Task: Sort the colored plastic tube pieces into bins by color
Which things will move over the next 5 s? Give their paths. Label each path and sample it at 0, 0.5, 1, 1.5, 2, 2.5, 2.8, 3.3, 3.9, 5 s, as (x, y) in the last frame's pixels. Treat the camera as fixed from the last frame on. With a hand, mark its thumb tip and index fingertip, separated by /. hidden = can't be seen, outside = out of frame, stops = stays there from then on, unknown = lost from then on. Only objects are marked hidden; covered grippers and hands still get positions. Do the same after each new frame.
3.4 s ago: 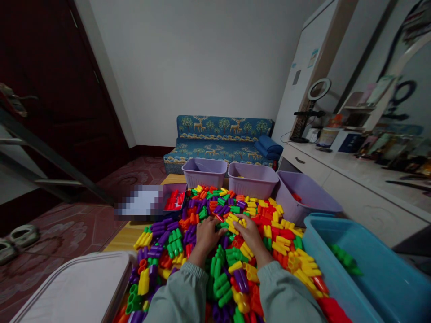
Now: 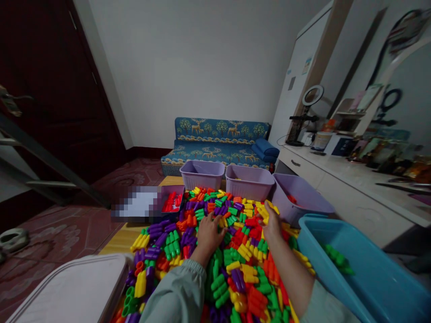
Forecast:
green tube pieces: hidden hidden hidden hidden hidden hidden (232, 257) (231, 257) (285, 226) hidden
left hand: (225, 230)/(222, 217) (223, 229)/(221, 219) (223, 228)/(221, 219) (220, 227)/(218, 218) (216, 227)/(218, 218) (213, 226)/(214, 219) (213, 226)/(215, 220) (213, 226)/(214, 220) (214, 225)/(214, 221) (213, 226)/(213, 217)
right hand: (265, 203)/(264, 206) (267, 220)/(266, 217) (246, 225)/(248, 223) (240, 230)/(239, 227) (232, 231)/(230, 233) (234, 232)/(234, 226) (239, 257)/(231, 248) (234, 269)/(228, 249) (293, 217)/(285, 222) (226, 264)/(227, 251)

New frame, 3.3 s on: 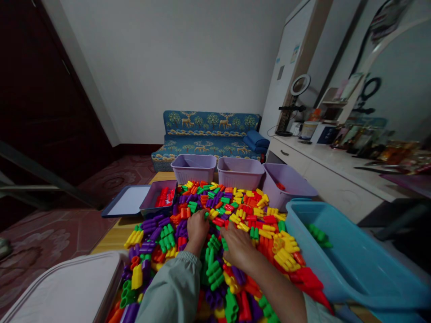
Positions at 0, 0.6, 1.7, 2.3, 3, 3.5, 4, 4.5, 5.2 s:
green tube pieces: (224, 243) (273, 211) hidden hidden hidden hidden hidden hidden hidden
left hand: (207, 217)/(208, 211) (207, 216)/(208, 211) (206, 216)/(206, 208) (209, 218)/(207, 210) (212, 218)/(210, 213) (211, 221)/(209, 213) (208, 214)/(209, 218) (208, 213)/(209, 218) (210, 227)/(211, 209)
right hand: (228, 253)/(221, 236) (280, 202)/(273, 207) (220, 250)/(220, 238) (230, 246)/(226, 238) (211, 243)/(211, 229) outside (211, 271)/(208, 251) (202, 295)/(197, 283) (221, 224)/(216, 211)

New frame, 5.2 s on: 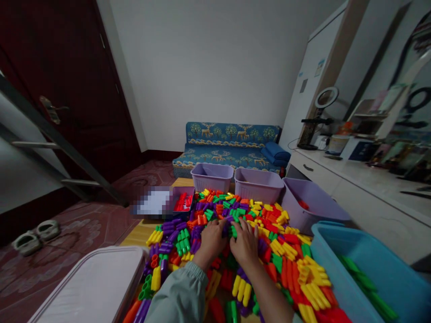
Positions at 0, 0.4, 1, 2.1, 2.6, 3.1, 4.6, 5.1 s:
purple tube pieces: (227, 228) (218, 219) (227, 225) (215, 172) (212, 170) hidden hidden hidden
left hand: (224, 238)/(226, 220) (222, 225)/(220, 214) (225, 229)/(229, 217) (212, 161)/(214, 165) (211, 160)/(211, 161) (222, 165)/(217, 161) (223, 212)/(221, 209) (226, 212)/(226, 205)
right hand: (236, 236)/(232, 223) (237, 234)/(232, 226) (236, 235)/(232, 226) (235, 236)/(231, 228) (235, 237)/(230, 229) (234, 237)/(230, 229) (242, 213)/(241, 210) (232, 209)/(231, 207)

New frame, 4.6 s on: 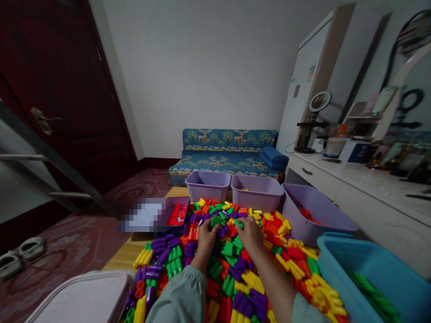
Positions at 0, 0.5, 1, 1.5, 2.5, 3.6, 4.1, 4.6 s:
green tube pieces: (217, 221) (223, 222) (241, 223) (381, 264) hidden hidden hidden hidden
yellow tube pieces: hidden hidden hidden hidden (256, 226) (256, 242) (249, 234) (233, 243)
left hand: (220, 225)/(218, 220) (222, 224)/(222, 216) (226, 226)/(228, 219) (232, 234)/(232, 227) (229, 237)/(230, 227) (228, 236)/(226, 236) (228, 236)/(229, 234) (225, 228)/(225, 228)
right hand: (239, 224)/(239, 221) (228, 221)/(228, 218) (242, 220)/(242, 222) (411, 268)/(384, 251) (254, 227)/(255, 227) (257, 245)/(251, 239) (250, 233)/(252, 225) (233, 244)/(234, 232)

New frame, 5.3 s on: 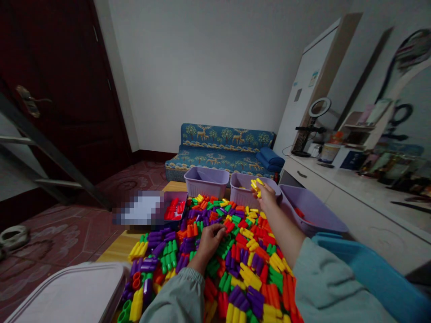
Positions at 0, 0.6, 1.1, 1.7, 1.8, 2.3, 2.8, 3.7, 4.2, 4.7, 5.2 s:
yellow tube pieces: (257, 187) (253, 189) (249, 192) hidden hidden hidden hidden hidden hidden hidden hidden
red tube pieces: hidden hidden hidden hidden hidden hidden (229, 229) (218, 235) (219, 230) (214, 233) (200, 222)
left hand: (225, 228)/(227, 230) (225, 229)/(227, 231) (225, 229)/(228, 231) (228, 237)/(231, 229) (228, 237)/(231, 229) (228, 238)/(231, 230) (227, 237)/(227, 230) (216, 228)/(219, 229) (202, 222)/(215, 223) (203, 221)/(215, 222) (199, 221)/(201, 220)
right hand: (255, 181)/(256, 180) (251, 184)/(254, 184) (258, 175)/(257, 178) (250, 229)/(244, 221) (247, 231)/(242, 220) (241, 233)/(237, 227) (235, 231)/(236, 234) (254, 229)/(251, 226) (250, 239)/(247, 234) (231, 233)/(230, 225) (232, 234)/(230, 231)

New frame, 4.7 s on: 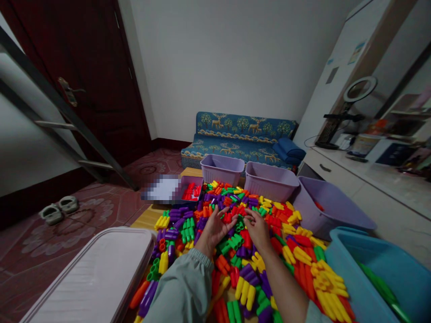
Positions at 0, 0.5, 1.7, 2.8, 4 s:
red tube pieces: (228, 216) (216, 205) (183, 187) hidden hidden
left hand: (218, 204)/(229, 207) (215, 204)/(216, 203) (181, 186)/(178, 181) (218, 211)/(221, 205) (228, 218)/(231, 213)
right hand: (245, 218)/(244, 210) (246, 219)/(243, 216) (245, 220)/(241, 219) (245, 220)/(241, 220) (242, 221)/(238, 214)

